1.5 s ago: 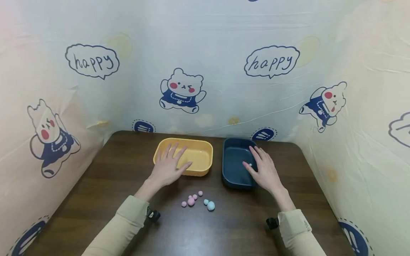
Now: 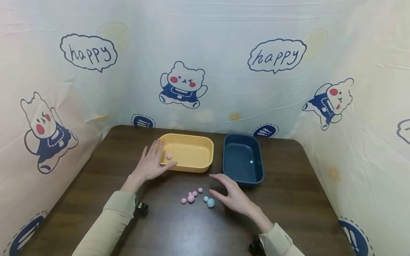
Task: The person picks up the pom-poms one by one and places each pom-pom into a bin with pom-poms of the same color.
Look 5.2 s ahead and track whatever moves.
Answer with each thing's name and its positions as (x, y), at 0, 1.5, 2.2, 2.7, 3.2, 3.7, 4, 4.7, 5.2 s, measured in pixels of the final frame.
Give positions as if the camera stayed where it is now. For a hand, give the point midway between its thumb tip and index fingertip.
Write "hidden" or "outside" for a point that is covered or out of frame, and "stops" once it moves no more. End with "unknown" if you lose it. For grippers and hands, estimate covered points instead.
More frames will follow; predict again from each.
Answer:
large pink pom-pom: (191, 198) (191, 198) (190, 197) (190, 196) (192, 192) (195, 186) (196, 185) (197, 181) (196, 178)
right hand: (203, 184) (186, 195) (184, 197) (183, 198) (185, 193) (187, 187) (189, 186) (190, 184) (189, 180)

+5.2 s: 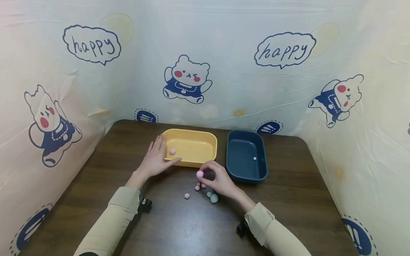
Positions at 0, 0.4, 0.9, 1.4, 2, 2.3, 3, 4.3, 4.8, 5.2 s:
large pink pom-pom: (200, 174) (200, 170) (200, 162) (198, 156) (195, 151) (193, 149) stops
right hand: (193, 176) (193, 172) (192, 164) (190, 158) (188, 153) (186, 150) (185, 151) (192, 167) (186, 184) (182, 191)

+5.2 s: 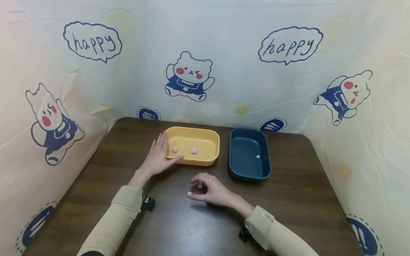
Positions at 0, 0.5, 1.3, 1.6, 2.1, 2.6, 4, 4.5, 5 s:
small pink pom-pom: (190, 194) (190, 194) (190, 195) (190, 195) (190, 195) (192, 191) (203, 167) (205, 159) (206, 150)
right hand: (184, 190) (183, 196) (183, 197) (183, 196) (182, 196) (184, 191) (195, 168) (198, 159) (199, 151)

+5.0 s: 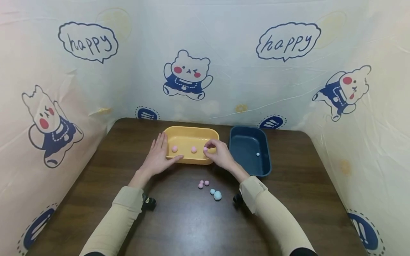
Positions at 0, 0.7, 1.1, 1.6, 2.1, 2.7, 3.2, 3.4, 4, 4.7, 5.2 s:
right hand: (198, 150) (195, 146) (195, 145) (197, 144) (202, 155) (205, 173) (203, 180) (203, 182) (202, 183) (200, 183) (202, 180)

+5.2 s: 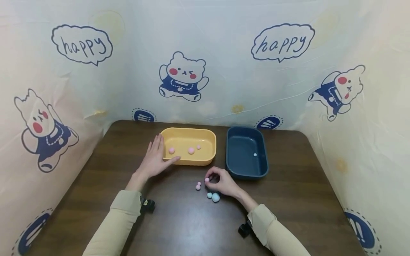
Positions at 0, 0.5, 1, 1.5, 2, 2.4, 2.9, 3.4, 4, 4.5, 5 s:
small pink pom-pom: (207, 180) (206, 174) (207, 164) (207, 155) (204, 150) (202, 148) (199, 147) hidden hidden hidden hidden
right hand: (199, 181) (198, 175) (199, 166) (199, 156) (196, 152) (194, 150) (192, 149) (193, 150) (195, 163) (195, 174) (194, 181)

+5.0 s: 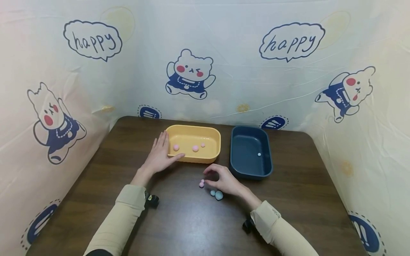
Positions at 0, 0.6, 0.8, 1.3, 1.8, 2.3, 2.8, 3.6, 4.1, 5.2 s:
tiny pink pom-pom: (203, 181) (203, 181) (203, 181) (205, 181) (206, 181) (206, 181) (206, 177) (207, 174) (207, 170) (208, 156)
right hand: (198, 178) (196, 182) (195, 183) (196, 183) (199, 183) (199, 182) (200, 179) (200, 175) (200, 172) (201, 157)

